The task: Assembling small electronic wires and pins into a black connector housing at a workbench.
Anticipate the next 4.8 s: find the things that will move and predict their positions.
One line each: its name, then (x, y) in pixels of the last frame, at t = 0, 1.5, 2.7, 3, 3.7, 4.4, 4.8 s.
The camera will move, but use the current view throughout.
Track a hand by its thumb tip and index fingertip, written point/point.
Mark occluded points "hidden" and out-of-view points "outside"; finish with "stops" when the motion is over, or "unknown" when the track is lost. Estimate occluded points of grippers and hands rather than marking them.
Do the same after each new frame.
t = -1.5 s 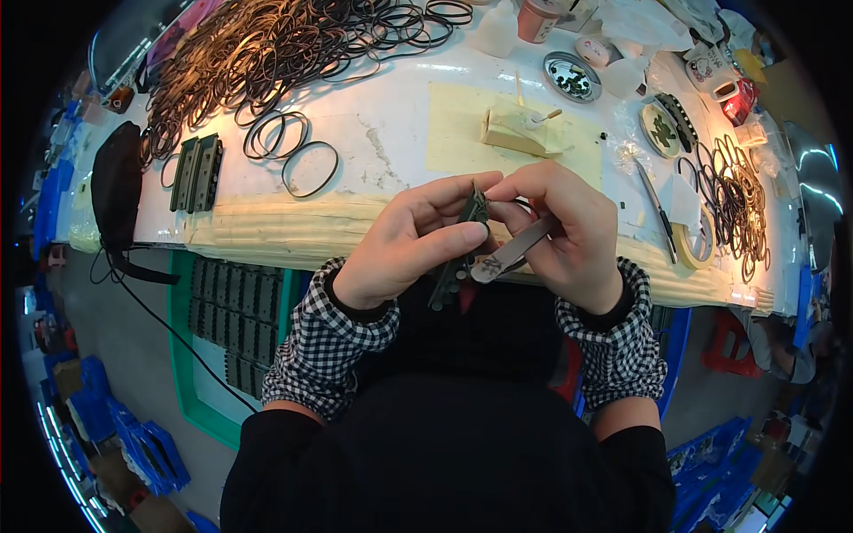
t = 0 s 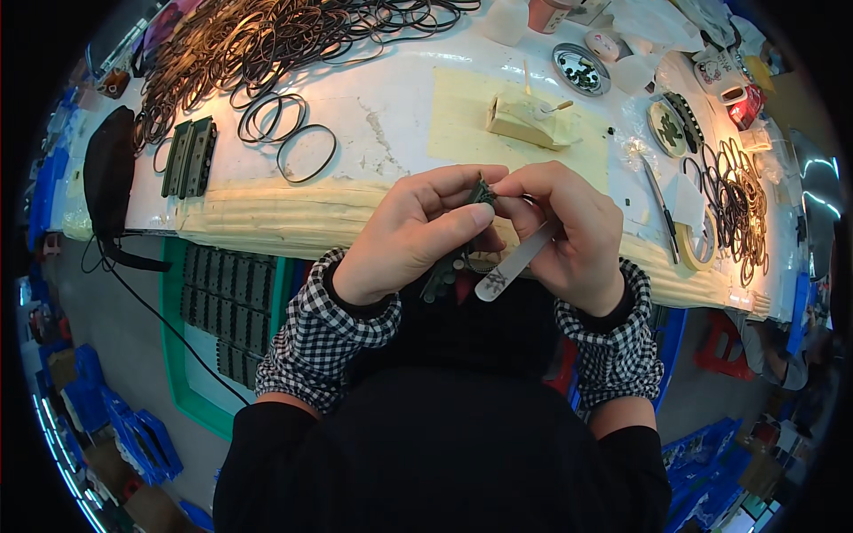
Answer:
black rubber track loop: (482, 247) (493, 258) (495, 260) (493, 260) (492, 260) (488, 252) (491, 233)
metal tweezers: (525, 253) (521, 277) (535, 274) (528, 277) (533, 283) (525, 295) (513, 276)
left hand: (488, 209)/(513, 179) (499, 227)/(520, 203) (496, 215)/(522, 193) (492, 217)/(521, 197) (491, 224)/(517, 186) (483, 214)/(511, 186) (471, 189)/(491, 160)
right hand: (507, 204)/(508, 185) (511, 223)/(515, 206) (515, 216)/(517, 200) (510, 219)/(515, 196) (511, 210)/(513, 199) (503, 209)/(507, 194) (502, 207)/(499, 177)

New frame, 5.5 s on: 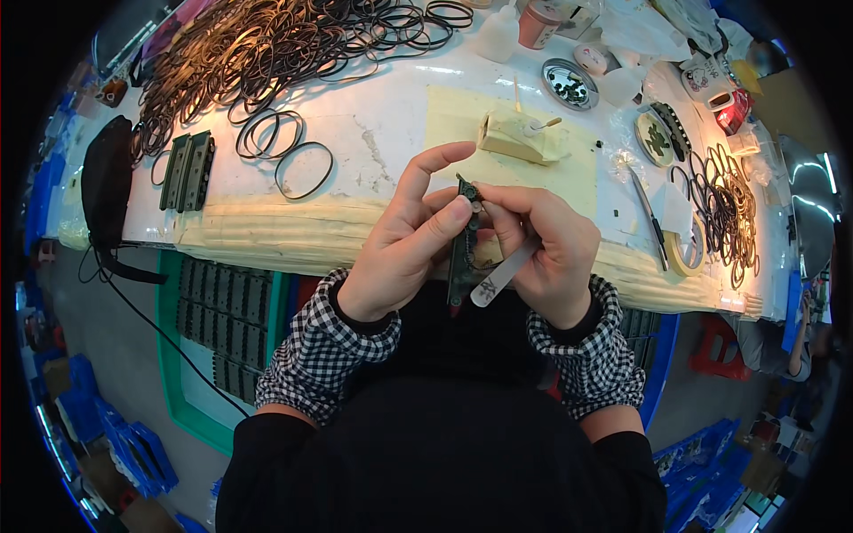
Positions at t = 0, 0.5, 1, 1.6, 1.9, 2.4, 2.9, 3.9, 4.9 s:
dark green plastic housing with small wheels: (462, 243) (461, 244) (459, 253) (454, 260) (454, 261) (457, 263) (456, 270) stops
black rubber track loop: (486, 245) (486, 244) (486, 247) (482, 253) (479, 255) (480, 255) (488, 258) (495, 268) (495, 269)
metal tweezers: (514, 263) (524, 259) (525, 262) (519, 283) (518, 294) (514, 299) (540, 297) (545, 305) (539, 319)
left hand: (461, 200)/(467, 147) (458, 203)/(471, 156) (470, 221)/(483, 180) (470, 230)/(488, 188) (473, 230)/(490, 188) (473, 227)/(488, 188) (477, 232)/(500, 202) (491, 248)/(513, 218) (488, 243)/(512, 216)
right hand: (488, 210)/(487, 191) (489, 206)/(489, 193) (489, 208)/(489, 190) (485, 214)/(489, 198) (487, 213)/(491, 200) (487, 215)/(492, 201) (499, 220)/(500, 206) (511, 239)/(512, 222) (507, 248)/(507, 224)

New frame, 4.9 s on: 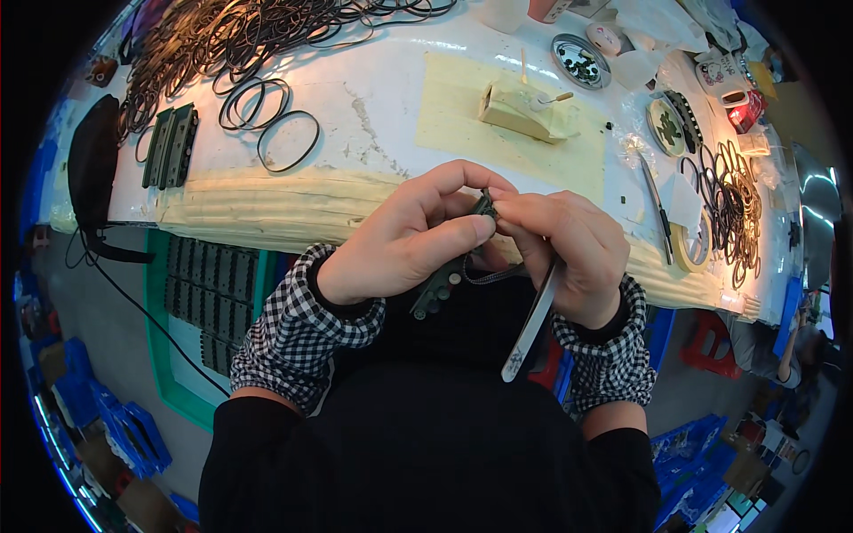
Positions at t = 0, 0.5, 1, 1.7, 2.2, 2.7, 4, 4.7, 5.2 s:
dark green plastic housing with small wheels: (453, 257) (450, 261) (451, 262) (452, 257) (459, 238) (459, 231) (458, 230) (453, 200) (452, 183)
black rubber track loop: (490, 253) (490, 257) (490, 258) (490, 254) (489, 237) (487, 225) (483, 223) (488, 194) (474, 188)
metal tweezers: (537, 310) (557, 292) (537, 302) (531, 304) (522, 293) (516, 280) (514, 282) (510, 302) (515, 308)
left hand: (484, 224)/(512, 195) (488, 233)/(513, 205) (488, 237)/(510, 211) (485, 226)/(513, 196) (475, 203)/(476, 154) (465, 194)/(474, 153) (462, 189)/(470, 156) (451, 145)/(462, 128) (449, 132)/(461, 116)
right hand: (505, 230)/(506, 204) (506, 222)/(509, 204) (505, 223)/(509, 205) (504, 221)/(511, 204) (497, 210)/(500, 190) (491, 197)/(488, 177) (490, 198)/(487, 185) (491, 247)/(494, 224) (474, 247)/(478, 228)

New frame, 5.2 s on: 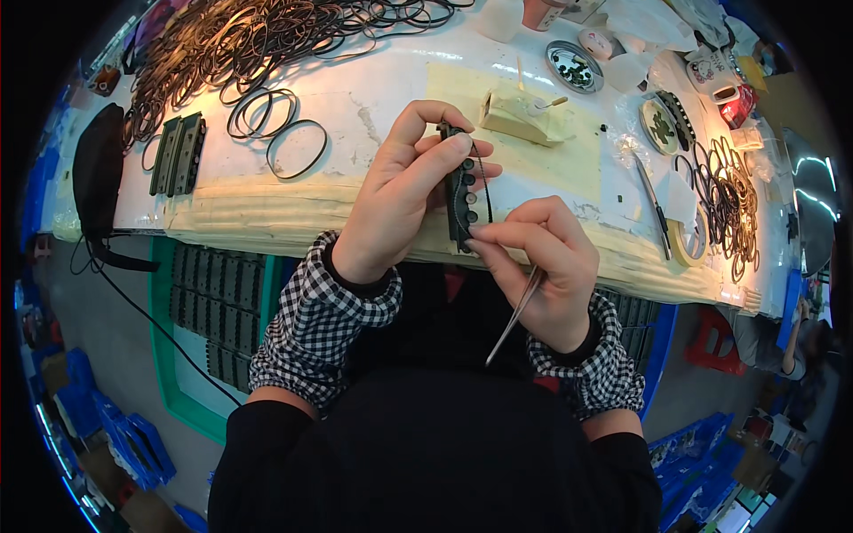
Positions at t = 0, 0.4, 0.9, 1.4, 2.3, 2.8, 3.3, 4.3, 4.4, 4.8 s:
metal tweezers: (521, 304) (519, 291) (488, 331) (484, 332) (502, 327) (537, 238) (531, 241) (472, 302) (486, 299) (518, 289)
right hand: (480, 248)/(484, 229) (480, 255)/(487, 240) (471, 267)/(478, 252) (476, 272)/(471, 254) (480, 261)/(482, 242) (474, 238)/(480, 236) (475, 244)/(477, 247) (458, 246)/(473, 242) (458, 248)/(474, 244) (468, 243)/(482, 236)

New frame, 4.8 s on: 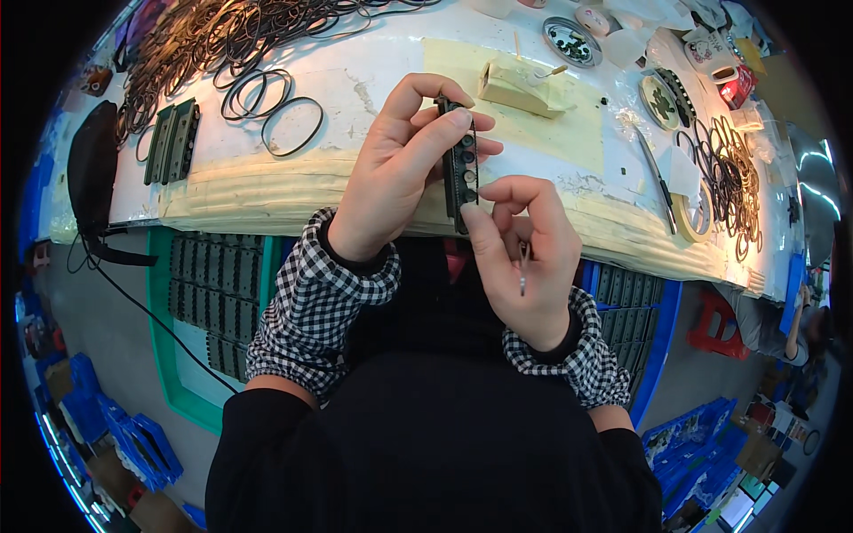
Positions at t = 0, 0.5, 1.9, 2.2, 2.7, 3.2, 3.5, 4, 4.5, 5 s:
metal tweezers: (524, 260) (542, 234) (539, 245) (522, 254) (588, 272) (535, 294) (533, 299) (538, 300) (566, 233) (533, 224)
left hand: (453, 114)/(464, 97) (452, 115)/(463, 95) (462, 121)/(468, 101) (462, 124)/(468, 104) (440, 109)/(450, 91) stops
right hand: (470, 214)/(485, 206) (470, 227)/(472, 228) (454, 249)/(465, 243) (443, 251)/(460, 249) (600, 271)/(547, 225) (476, 274)/(491, 252) (475, 277)/(490, 257) (478, 276)/(493, 261) (503, 242)/(526, 225) (472, 226)/(495, 208)

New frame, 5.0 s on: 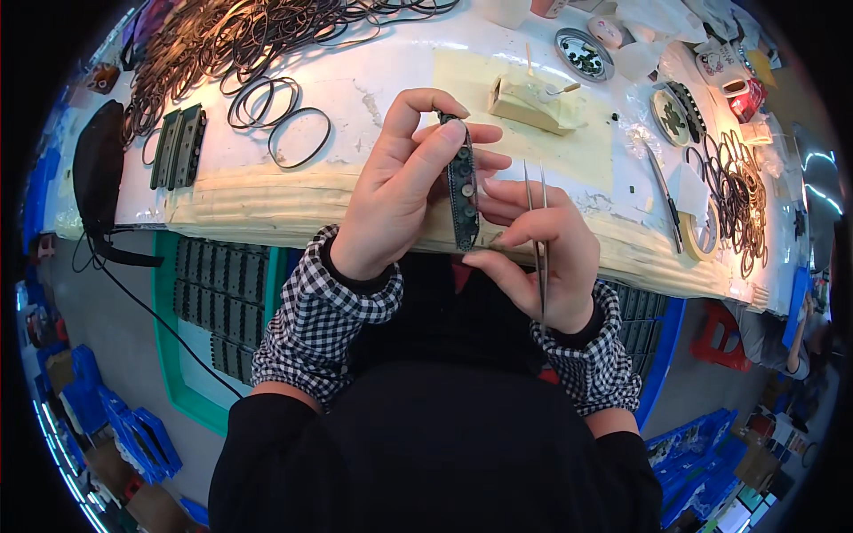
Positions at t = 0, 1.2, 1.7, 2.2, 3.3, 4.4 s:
dark green plastic housing with small wheels: (461, 183) (482, 215) (482, 220) (480, 196) (474, 181) hidden
black rubber track loop: (469, 187) (492, 216) (490, 222) (491, 197) (480, 180) hidden
metal tweezers: (540, 247) (572, 209) (577, 207) (571, 226) (524, 294) (520, 289)
left hand: (446, 127)/(461, 107) (485, 179)/(498, 142) (487, 188)/(502, 151) (478, 163)/(483, 130) (434, 128)/(469, 128) unknown
right hand: (479, 246)/(503, 229) (510, 202)/(526, 188) (519, 184)/(529, 177) (510, 199)/(526, 185) (478, 235)/(490, 207) (481, 237)/(490, 206)

